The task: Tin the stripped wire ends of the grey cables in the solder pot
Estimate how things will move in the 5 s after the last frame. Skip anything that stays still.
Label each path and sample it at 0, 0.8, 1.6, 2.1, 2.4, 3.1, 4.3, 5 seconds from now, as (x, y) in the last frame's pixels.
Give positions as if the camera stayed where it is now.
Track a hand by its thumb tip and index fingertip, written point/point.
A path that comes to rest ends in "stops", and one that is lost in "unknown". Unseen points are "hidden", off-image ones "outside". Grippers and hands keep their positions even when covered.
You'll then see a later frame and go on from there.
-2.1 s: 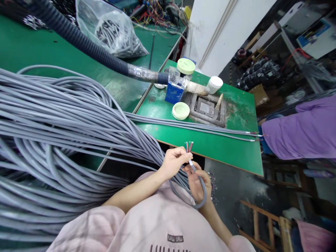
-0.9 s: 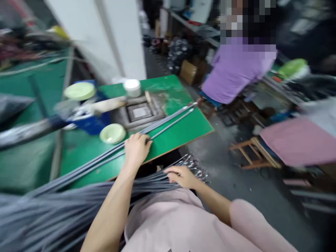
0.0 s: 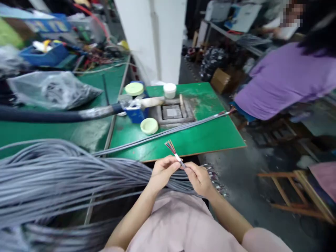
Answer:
grey cable with stripped wire ends: (182, 164) (175, 172) (173, 171) (172, 171) (171, 172) (168, 176) (168, 171) (169, 169)
left hand: (181, 163)/(181, 164) (163, 157)/(165, 162) (161, 160)/(161, 160) (158, 160)/(158, 159) (159, 159)/(159, 159) (163, 160)/(163, 163) (159, 159)/(159, 159) (159, 157)/(158, 159)
right hand: (186, 169)/(180, 170) (177, 174)/(174, 180) (175, 172)/(172, 179) (174, 172)/(172, 179) (173, 173)/(171, 181) (171, 178)/(169, 186) (170, 174)/(169, 179) (169, 169)/(167, 174)

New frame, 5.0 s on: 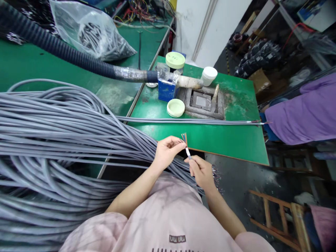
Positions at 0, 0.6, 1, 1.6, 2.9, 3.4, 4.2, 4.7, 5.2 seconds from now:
grey cable with stripped wire ends: (190, 159) (198, 163) (205, 146) (201, 131) (216, 126) (215, 127) (203, 150) (197, 154) (202, 160)
left hand: (187, 144)/(183, 145) (192, 147)/(189, 148) (180, 136)/(179, 132) (180, 136)/(181, 137) (180, 137)/(182, 137) (180, 136)/(181, 137) (192, 135)/(191, 130) (190, 135)/(190, 134) (199, 145)/(200, 141)
right hand: (189, 160)/(184, 162) (191, 146)/(191, 151) (191, 114)/(192, 120) (179, 104)/(179, 107) (208, 97)/(208, 100) (208, 99)/(208, 101) (202, 127)/(201, 133) (193, 135)/(192, 141) (203, 149)/(202, 140)

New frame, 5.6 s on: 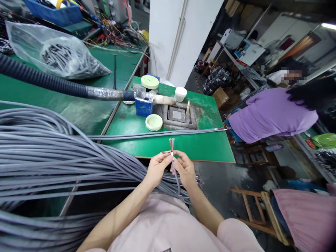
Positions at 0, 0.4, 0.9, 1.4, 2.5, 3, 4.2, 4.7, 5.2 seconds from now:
grey cable with stripped wire ends: (175, 172) (177, 181) (174, 183) (169, 181) (173, 176) (175, 180) (168, 178) (168, 182) (168, 183)
left hand: (173, 156)/(175, 155) (181, 168)/(181, 175) (179, 169)/(181, 173) (172, 166)/(175, 171) (177, 168)/(173, 172) (177, 168)/(173, 172) (168, 165)/(171, 166) (168, 168)/(173, 171) (170, 170)/(174, 174)
right hand: (174, 161)/(173, 152) (178, 155)/(174, 161) (195, 138)/(190, 148) (177, 153)/(174, 155) (193, 139)/(188, 146) (183, 144)/(181, 150) (173, 152)/(172, 153) (171, 152)/(170, 152) (170, 155)/(169, 155)

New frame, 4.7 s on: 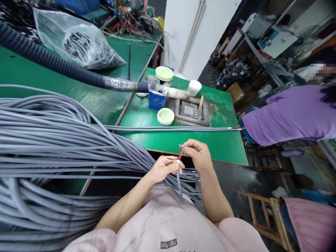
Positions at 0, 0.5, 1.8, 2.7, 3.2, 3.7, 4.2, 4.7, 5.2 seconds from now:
grey cable with stripped wire ends: (178, 178) (178, 179) (173, 171) (179, 178) (179, 175) (180, 175) (172, 167) (213, 138) (202, 113)
left hand: (180, 164)/(183, 167) (181, 166)/(184, 170) (170, 153)/(174, 158) (179, 166)/(182, 168) (178, 165)/(182, 166) (179, 164)/(182, 165) (168, 152)/(173, 154) (167, 150)/(170, 146) (156, 142)/(158, 140)
right hand: (183, 148)/(182, 148) (182, 151)/(182, 150) (188, 151)/(186, 150) (178, 150)/(178, 150) (179, 149)/(180, 151) (182, 145)/(184, 149) (184, 155)/(179, 154) (194, 129)/(189, 122) (175, 98)/(172, 101)

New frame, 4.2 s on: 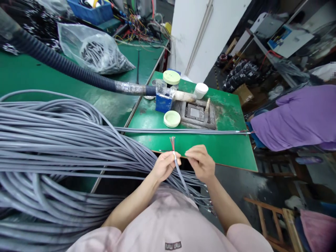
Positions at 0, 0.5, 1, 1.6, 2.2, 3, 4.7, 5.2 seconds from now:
grey cable with stripped wire ends: (178, 170) (221, 142) (209, 117) (207, 116) (222, 116) (223, 139) (244, 176) (220, 168)
left hand: (175, 155)/(179, 157) (174, 153)/(176, 149) (162, 144)/(164, 142) (163, 144)/(165, 143) (164, 144)/(165, 141) (163, 143)/(165, 139) (249, 159)/(241, 158) (222, 155)/(221, 155)
right hand: (190, 158)/(185, 157) (201, 132)/(196, 126) (182, 101)/(179, 104) (181, 101)/(179, 104) (209, 98)/(206, 101) (206, 122)/(200, 117) unknown

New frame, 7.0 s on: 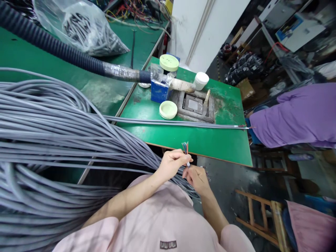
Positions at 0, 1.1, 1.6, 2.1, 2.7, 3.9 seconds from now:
left hand: (191, 156)/(190, 165) (193, 152)/(191, 158) (190, 149)/(188, 153) (190, 147)/(186, 154) (190, 149)/(187, 154) (184, 150)/(182, 154)
right hand: (189, 167)/(183, 180) (196, 164)/(191, 173) (195, 164)/(190, 172) (195, 163)/(191, 172) (196, 163)/(191, 172) (187, 166)/(186, 173)

